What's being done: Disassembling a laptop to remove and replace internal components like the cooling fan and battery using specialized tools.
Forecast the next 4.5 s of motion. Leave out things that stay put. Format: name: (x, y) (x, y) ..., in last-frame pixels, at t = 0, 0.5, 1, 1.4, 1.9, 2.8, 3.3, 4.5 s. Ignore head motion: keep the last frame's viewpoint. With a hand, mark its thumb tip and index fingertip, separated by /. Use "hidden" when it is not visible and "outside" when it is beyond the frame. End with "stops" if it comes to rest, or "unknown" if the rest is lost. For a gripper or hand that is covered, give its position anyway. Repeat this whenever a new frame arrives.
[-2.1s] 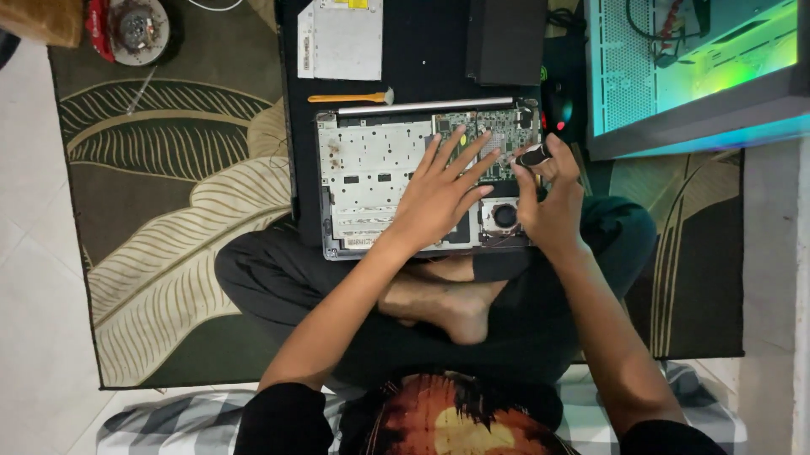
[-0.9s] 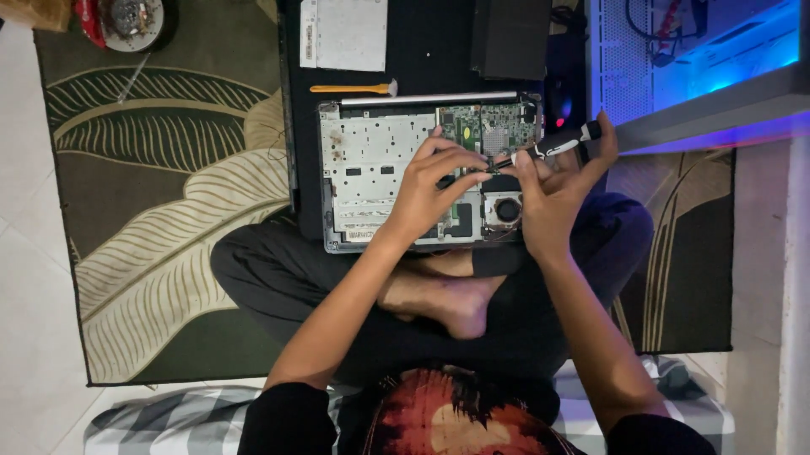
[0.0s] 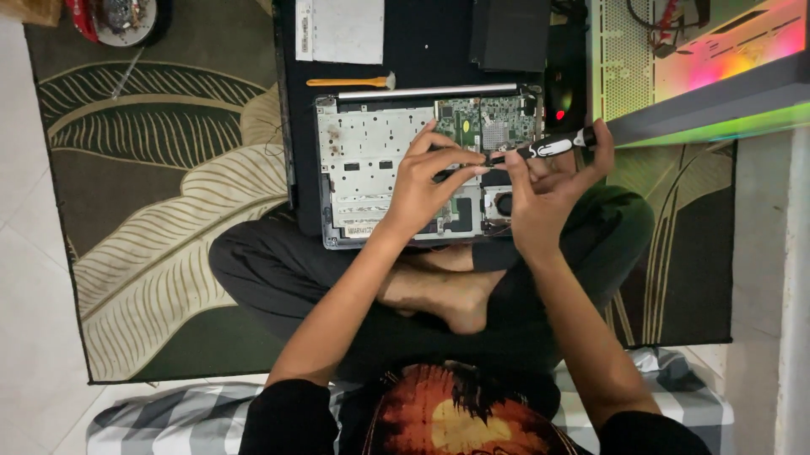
black and white screwdriver: (551, 147) (553, 145) (541, 149) stops
left hand: (481, 165)/(482, 157) (507, 189)/(509, 143) (507, 188)/(509, 143) (506, 187)/(507, 143) (504, 185)/(508, 143) (505, 184)/(511, 144) stops
right hand: (514, 152)/(602, 126) (531, 158)/(591, 131) (522, 160)/(570, 129) (520, 162)/(557, 132) (517, 160)/(565, 125) (523, 159)/(562, 128) (508, 159)/(556, 119) (521, 161)/(540, 131)

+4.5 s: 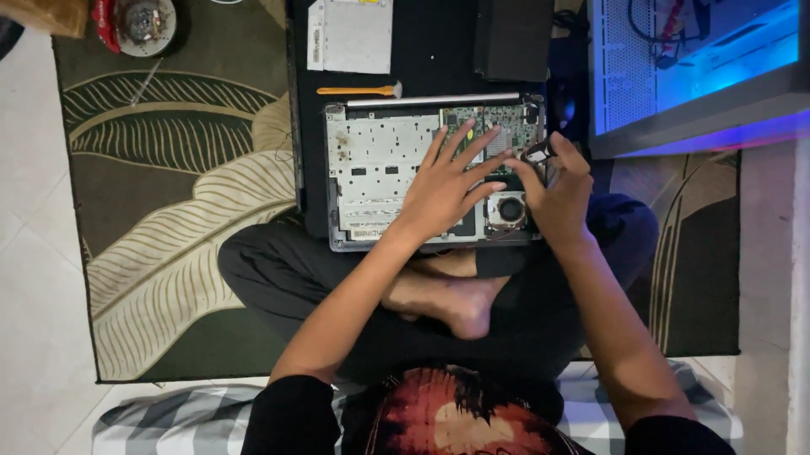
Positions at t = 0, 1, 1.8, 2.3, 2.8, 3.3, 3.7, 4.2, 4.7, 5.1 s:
black and white screwdriver: (537, 153) (537, 155) (547, 151) (609, 222) (631, 209) (624, 230) (604, 223) (594, 228) (597, 226) (601, 195)
tiny silver screw: (433, 57) (433, 57) (433, 57) (455, 96) (481, 141) (512, 195) (501, 199) (500, 199) (502, 199) hidden
left hand: (506, 186)/(511, 154) (505, 185)/(509, 155) (504, 179)/(511, 154) (420, 51)/(416, 45) (467, 76)/(472, 74) (495, 198)/(518, 196) (490, 201)/(510, 200) (491, 202)/(508, 200) (493, 200)/(511, 199) (475, 194)/(499, 176)
right hand: (521, 167)/(538, 137) (520, 160)/(558, 144) (528, 162)/(573, 137) (585, 231)/(646, 211) (599, 216)/(676, 201) (564, 209)/(706, 255) (550, 206)/(681, 238) (553, 210)/(663, 249) (551, 210)/(668, 240) (562, 188)/(689, 205)

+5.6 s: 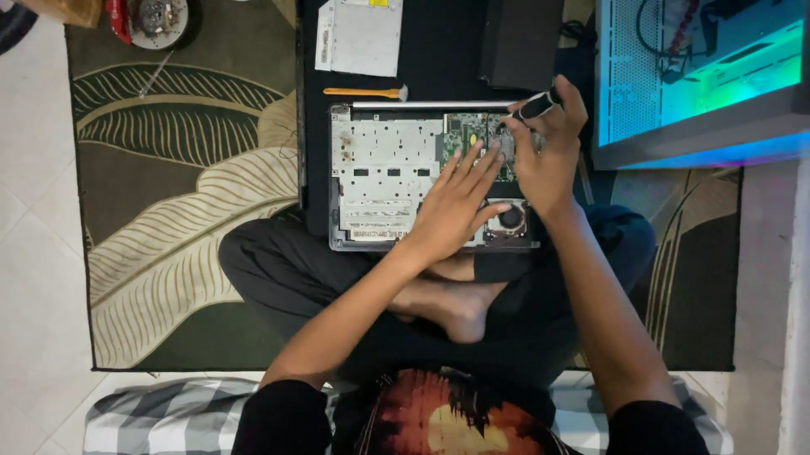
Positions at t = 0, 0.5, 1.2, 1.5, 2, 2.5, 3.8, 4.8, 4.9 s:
black and white screwdriver: (534, 106) (514, 108) (514, 115) (516, 111) (515, 107) (517, 102) (515, 106) (515, 112) (507, 108)
right hand: (514, 122)/(562, 83) (502, 124)/(536, 86) (497, 127)/(544, 85) (494, 123)/(547, 80) (502, 117)/(551, 73) (506, 117)/(545, 69) (501, 115)/(543, 68) (503, 123)/(539, 86) (495, 118)/(528, 73)

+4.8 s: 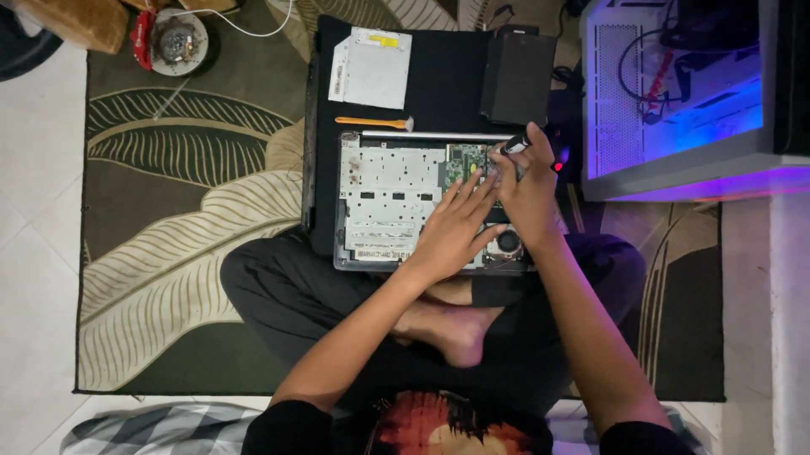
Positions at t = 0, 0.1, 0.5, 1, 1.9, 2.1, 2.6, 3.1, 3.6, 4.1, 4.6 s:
black and white screwdriver: (514, 145) (508, 141) (452, 92) (456, 108) stops
flat black laptop battery: (518, 78) (518, 78) (518, 78) (519, 79) (463, 228) (412, 266) (406, 277) (387, 231) (398, 239) (400, 231) (397, 230)
left hand: (508, 225)/(499, 186) (509, 224)/(498, 188) (505, 229)/(499, 185) (508, 229)/(507, 191) (423, 297)/(418, 260) (375, 297)/(384, 288) (380, 293)/(382, 269) (337, 251)/(337, 235) (406, 220)/(406, 200) (442, 224)/(436, 192) (441, 227)/(432, 191)
right hand: (500, 156)/(534, 124) (494, 151)/(524, 112) (464, 112)/(461, 79) (538, 87)/(562, 91) (472, 278)/(490, 244) (442, 316)/(450, 265) (433, 246)/(424, 233) (406, 199)/(410, 191) (455, 186)/(461, 183) (473, 195)/(478, 198) (463, 209)/(466, 212)

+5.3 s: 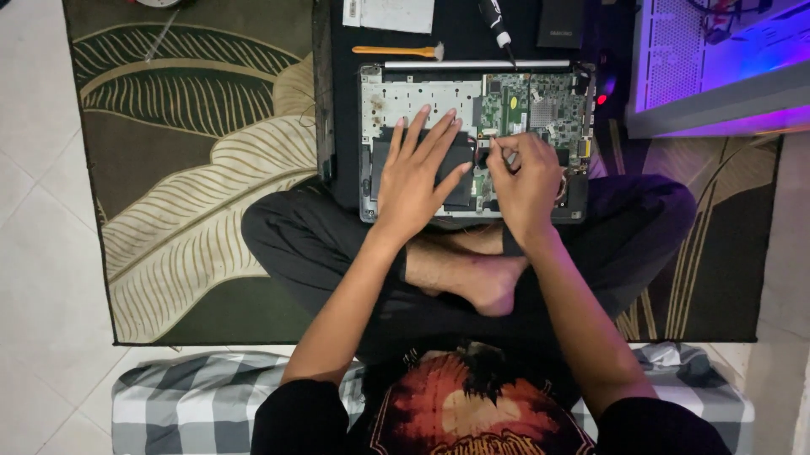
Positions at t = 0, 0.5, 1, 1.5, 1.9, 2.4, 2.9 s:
left hand: (470, 163)/(460, 122) (471, 163)/(459, 122) (470, 162)/(460, 121) (472, 148)/(468, 128) (478, 123)/(474, 121) (475, 120)/(471, 114) (431, 147)/(435, 131)
right hand: (497, 145)/(498, 146) (495, 144)/(498, 148) (492, 143)/(496, 145) (506, 133)/(500, 126) (506, 118)/(501, 120) (495, 125)/(497, 120) (456, 73)/(454, 46)

